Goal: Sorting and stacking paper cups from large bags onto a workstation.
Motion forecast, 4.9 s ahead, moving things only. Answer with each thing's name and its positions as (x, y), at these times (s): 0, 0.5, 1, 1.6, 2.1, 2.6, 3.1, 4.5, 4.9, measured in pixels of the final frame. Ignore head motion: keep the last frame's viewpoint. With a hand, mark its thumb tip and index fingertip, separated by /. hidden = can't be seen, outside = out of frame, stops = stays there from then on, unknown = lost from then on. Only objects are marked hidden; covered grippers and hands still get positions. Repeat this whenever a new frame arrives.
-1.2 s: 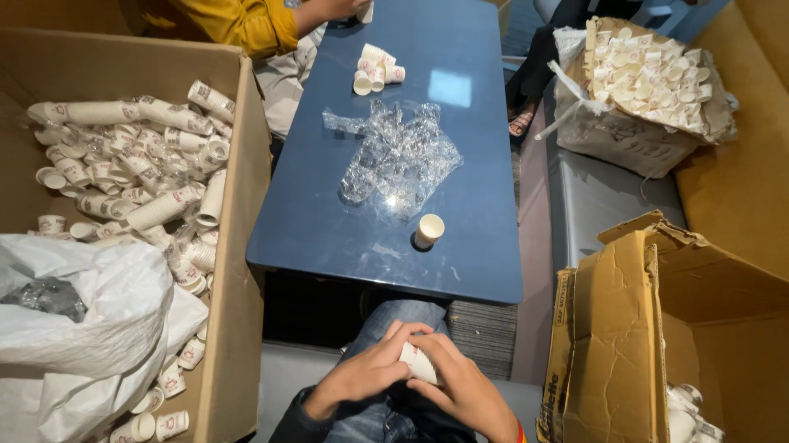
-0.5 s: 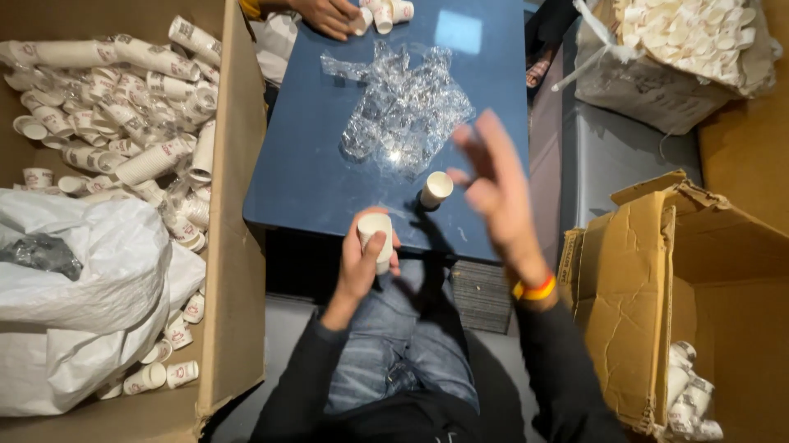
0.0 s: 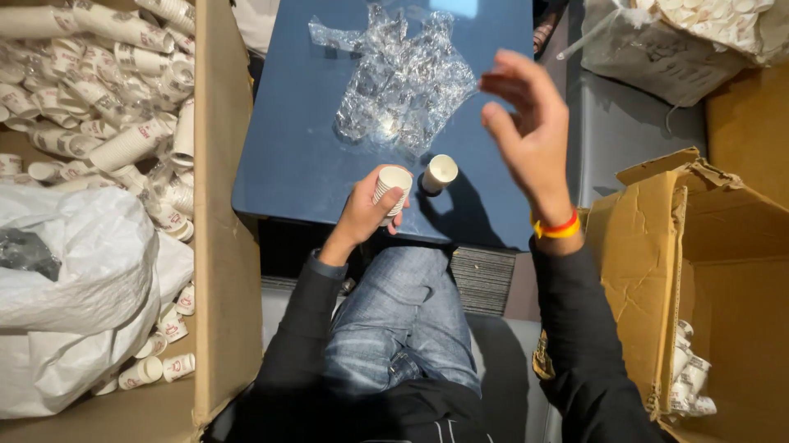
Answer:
white paper cup: (439, 174) (427, 173) (410, 185) (411, 192) (437, 186) (433, 183) hidden hidden hidden
white paper cup: hidden hidden hidden hidden hidden (451, 167) (435, 180) hidden hidden
left hand: (399, 188)/(406, 178) (401, 190)/(405, 181) (411, 211)/(414, 176) (407, 208)/(416, 181) (410, 203)/(419, 182) (410, 205)/(419, 186) stops
right hand: (488, 108)/(499, 64) (424, 195)/(431, 147) (410, 204)/(414, 161) (425, 206)/(419, 191) (444, 197)/(447, 182) (464, 183)/(462, 176) (427, 213)/(426, 195) (438, 194)/(438, 176) (422, 210)/(421, 200)

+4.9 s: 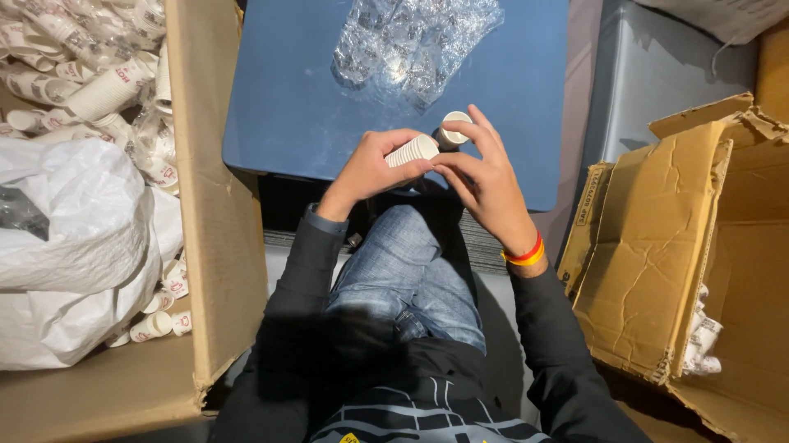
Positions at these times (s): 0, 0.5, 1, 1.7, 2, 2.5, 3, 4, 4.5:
white paper cup: hidden (467, 117) (456, 129) hidden hidden hidden hidden hidden hidden
left hand: (428, 164)/(430, 146) (427, 156)/(433, 145) (427, 157)/(429, 146) (427, 159)/(430, 147) (426, 162)/(431, 145) (426, 168)/(429, 146) (415, 156)/(429, 136) (413, 159)/(428, 126) (411, 159)/(430, 125)
right hand: (439, 170)/(438, 159) (488, 128)/(487, 117) (432, 170)/(432, 154) (448, 157)/(449, 134) (428, 176)/(427, 161) (437, 167)/(437, 156) (469, 144)/(468, 124) (423, 175)/(425, 156) (490, 125)/(493, 117)

